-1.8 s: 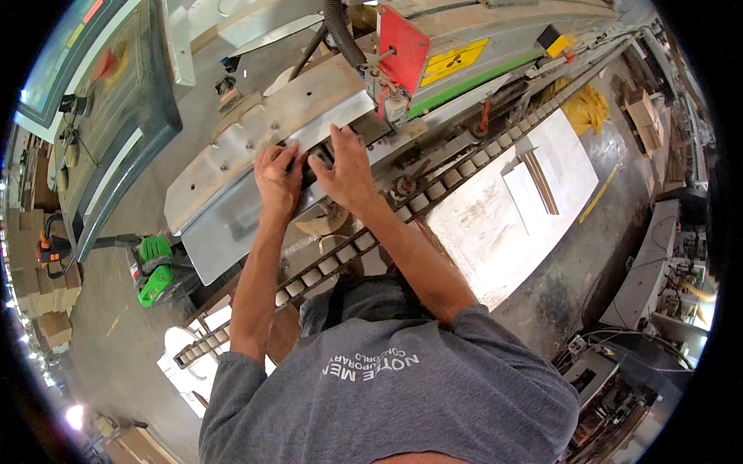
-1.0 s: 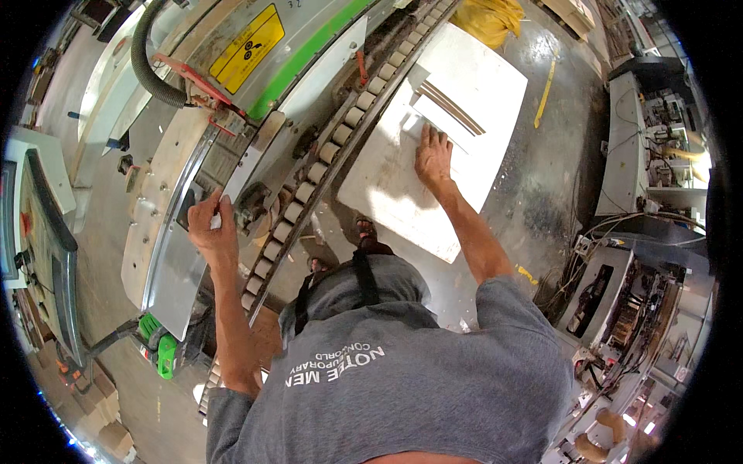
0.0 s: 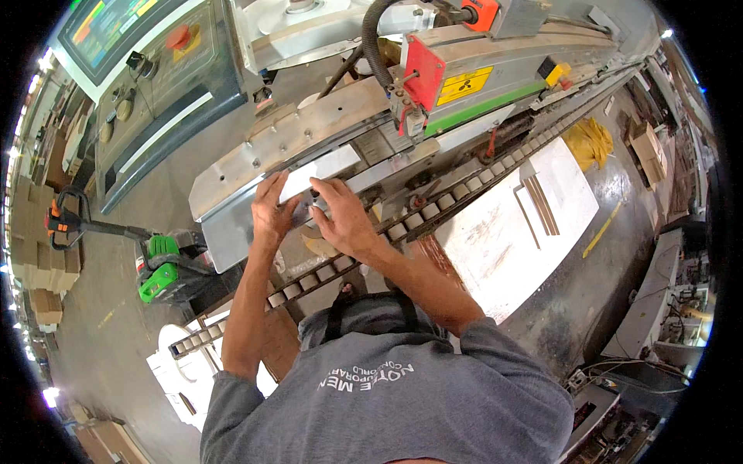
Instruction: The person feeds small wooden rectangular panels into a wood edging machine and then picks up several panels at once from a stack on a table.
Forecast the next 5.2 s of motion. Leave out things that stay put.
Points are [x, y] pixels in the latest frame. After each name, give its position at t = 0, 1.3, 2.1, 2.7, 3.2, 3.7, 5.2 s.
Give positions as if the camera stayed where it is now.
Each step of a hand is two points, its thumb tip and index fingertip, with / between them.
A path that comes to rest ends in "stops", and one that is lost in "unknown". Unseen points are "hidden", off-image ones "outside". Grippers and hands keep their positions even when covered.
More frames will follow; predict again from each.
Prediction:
small white rectangular wood panel: [317, 172] [308, 159] [379, 126] hidden hidden hidden hidden
small white rectangular wood panel: [531, 215] [531, 215] [531, 215] [533, 218] [517, 217] [455, 225] [311, 155]
left hand: [298, 198]/[286, 172] [284, 189]/[277, 175] [365, 148]/[360, 138] [361, 167]/[360, 157] [355, 193]/[353, 186] [294, 212]/[289, 202] [288, 188]/[283, 176]
right hand: [314, 210]/[316, 179] [288, 203]/[307, 171] [369, 167]/[382, 142] [514, 223]/[529, 208] [515, 232]/[530, 214] [461, 238]/[468, 211] [302, 193]/[313, 166]

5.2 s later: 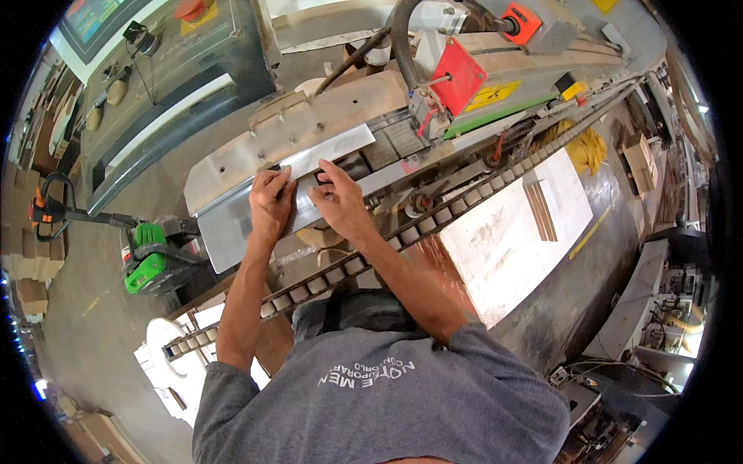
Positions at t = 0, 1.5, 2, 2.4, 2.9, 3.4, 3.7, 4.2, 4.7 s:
small white rectangular wood panel: [555, 208] [540, 202] [398, 218] [327, 163] [317, 156] [319, 152] [324, 151] [371, 131] [397, 114]
left hand: [292, 183]/[289, 170] [354, 192]/[357, 182] [386, 242]/[401, 210] [311, 187]/[306, 168] [294, 182]/[285, 169] [293, 181]/[282, 167] [296, 181]/[286, 165] [342, 157]/[338, 140] [383, 125]/[376, 107]
right hand: [310, 190]/[322, 161] [537, 220]/[547, 208] [412, 231]/[401, 198] [321, 206]/[323, 192] [307, 186]/[316, 166] [301, 189]/[312, 168] [305, 186]/[314, 168] [356, 155]/[368, 139] [516, 178]/[567, 103]

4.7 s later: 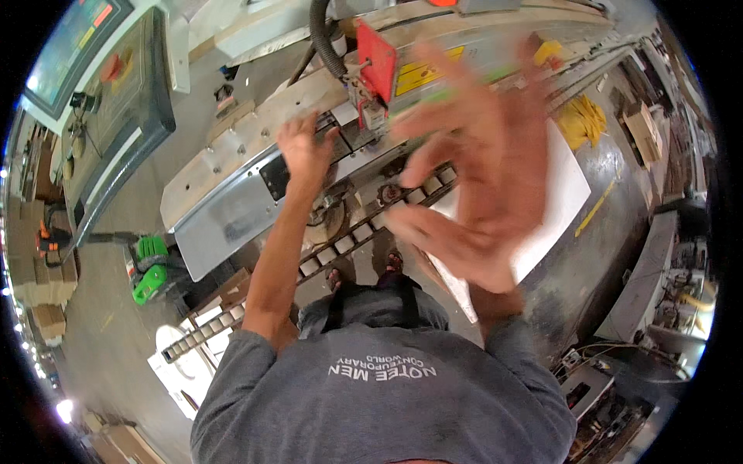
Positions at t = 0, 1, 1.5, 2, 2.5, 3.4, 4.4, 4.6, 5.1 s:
small white rectangular wood panel: [537, 197] [538, 198] [495, 188] [268, 192] [259, 177] [293, 151] hidden hidden hidden
small white rectangular wood panel: hidden hidden hidden [531, 200] [531, 200] [531, 200] [526, 181] [527, 186] [306, 248]
left hand: [330, 130]/[319, 113] [307, 224]/[303, 208] [349, 231]/[347, 205] [268, 212]/[256, 190] [247, 205]/[237, 194] [272, 182]/[267, 170] [323, 196]/[323, 186] [322, 212]/[322, 201] [321, 254]/[319, 224]
right hand: [401, 202]/[466, 82] [528, 191]/[542, 177] [507, 212]/[511, 187] [292, 205]/[292, 183] [259, 210]/[275, 180] [275, 182]/[293, 153] [518, 198]/[531, 189] [524, 201]/[533, 194] [345, 236]/[326, 207]

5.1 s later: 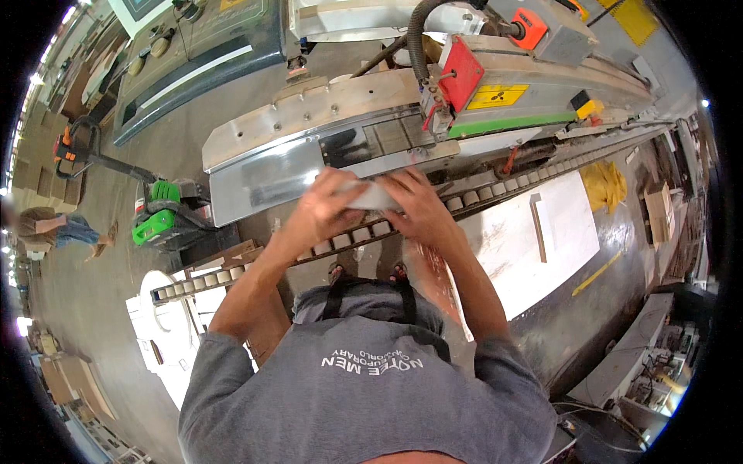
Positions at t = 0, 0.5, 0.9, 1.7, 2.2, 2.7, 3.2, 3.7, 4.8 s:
small white rectangular wood panel: [369, 197] [335, 139] [330, 135] [367, 121] [410, 116] hidden hidden hidden hidden
small white rectangular wood panel: [546, 229] [546, 229] [546, 229] [546, 229] [546, 229] [536, 224] [413, 202] [332, 139] [343, 129]
left hand: [360, 222]/[371, 192] [316, 162]/[312, 145] [307, 160]/[304, 145] [332, 148]/[331, 134] [387, 130]/[387, 119] [365, 156]/[366, 146] [309, 188]/[305, 178] [287, 175]/[281, 160] [310, 154]/[310, 142]
right hand: [388, 211]/[382, 178] [318, 169]/[329, 152] [312, 162]/[330, 146] [336, 149]/[358, 131] [407, 184]/[407, 165] [532, 241]/[543, 235] [429, 227]/[434, 195] [342, 156]/[349, 140] [320, 162]/[336, 141]

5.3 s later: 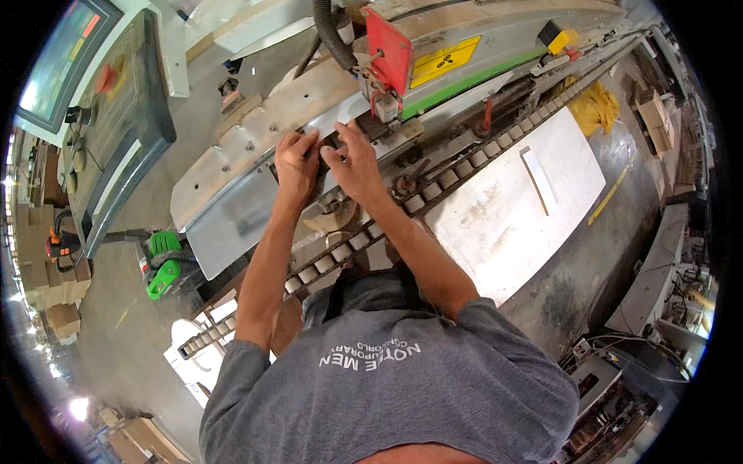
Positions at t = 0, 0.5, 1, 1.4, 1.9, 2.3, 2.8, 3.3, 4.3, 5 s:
small white rectangular wood panel: [540, 181] [534, 170] [449, 189] [269, 179] [267, 164] [270, 164] [271, 159] [320, 126] hidden hidden
left hand: [319, 143]/[316, 134] [318, 155]/[314, 143] [291, 213]/[285, 199] [248, 221]/[241, 212] [257, 190]/[250, 181] [259, 188]/[252, 180] [257, 187]/[251, 179] [296, 157]/[291, 147] [151, 382]/[106, 383] outside
right hand: [324, 147]/[339, 120] [527, 181]/[548, 168] [456, 225]/[464, 195] [301, 172]/[292, 158] [270, 195]/[280, 166] [268, 198]/[278, 167] [264, 196]/[277, 166] [301, 166]/[316, 133] [227, 189]/[181, 138] outside/[163, 456]

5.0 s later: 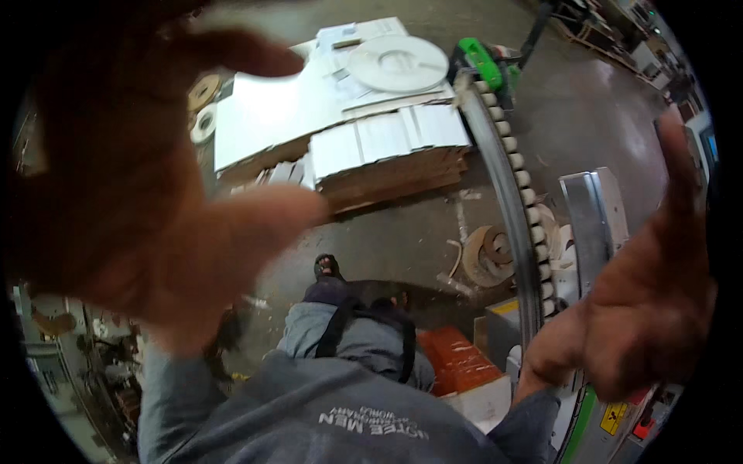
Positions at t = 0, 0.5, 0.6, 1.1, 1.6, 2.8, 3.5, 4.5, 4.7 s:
bunch of white wood panels: [276, 175] [276, 175] [276, 175] [276, 175] [282, 192] [283, 192] [279, 192] [271, 198] [272, 200]
left hand: [331, 205]/[328, 45] [215, 243]/[212, 237] [217, 247]/[214, 242] [230, 221]/[228, 214] [266, 205]/[262, 203] [271, 202]/[265, 208] [272, 210]/[262, 217] [267, 211]/[266, 216] [265, 213]/[266, 218]
right hand: [644, 231]/[664, 158] [315, 290]/[321, 285] [300, 288]/[307, 282] [290, 235]/[300, 233] [291, 211]/[309, 202] [303, 206]/[314, 202] [287, 209]/[300, 212] [283, 214]/[295, 219] [284, 217]/[299, 220]

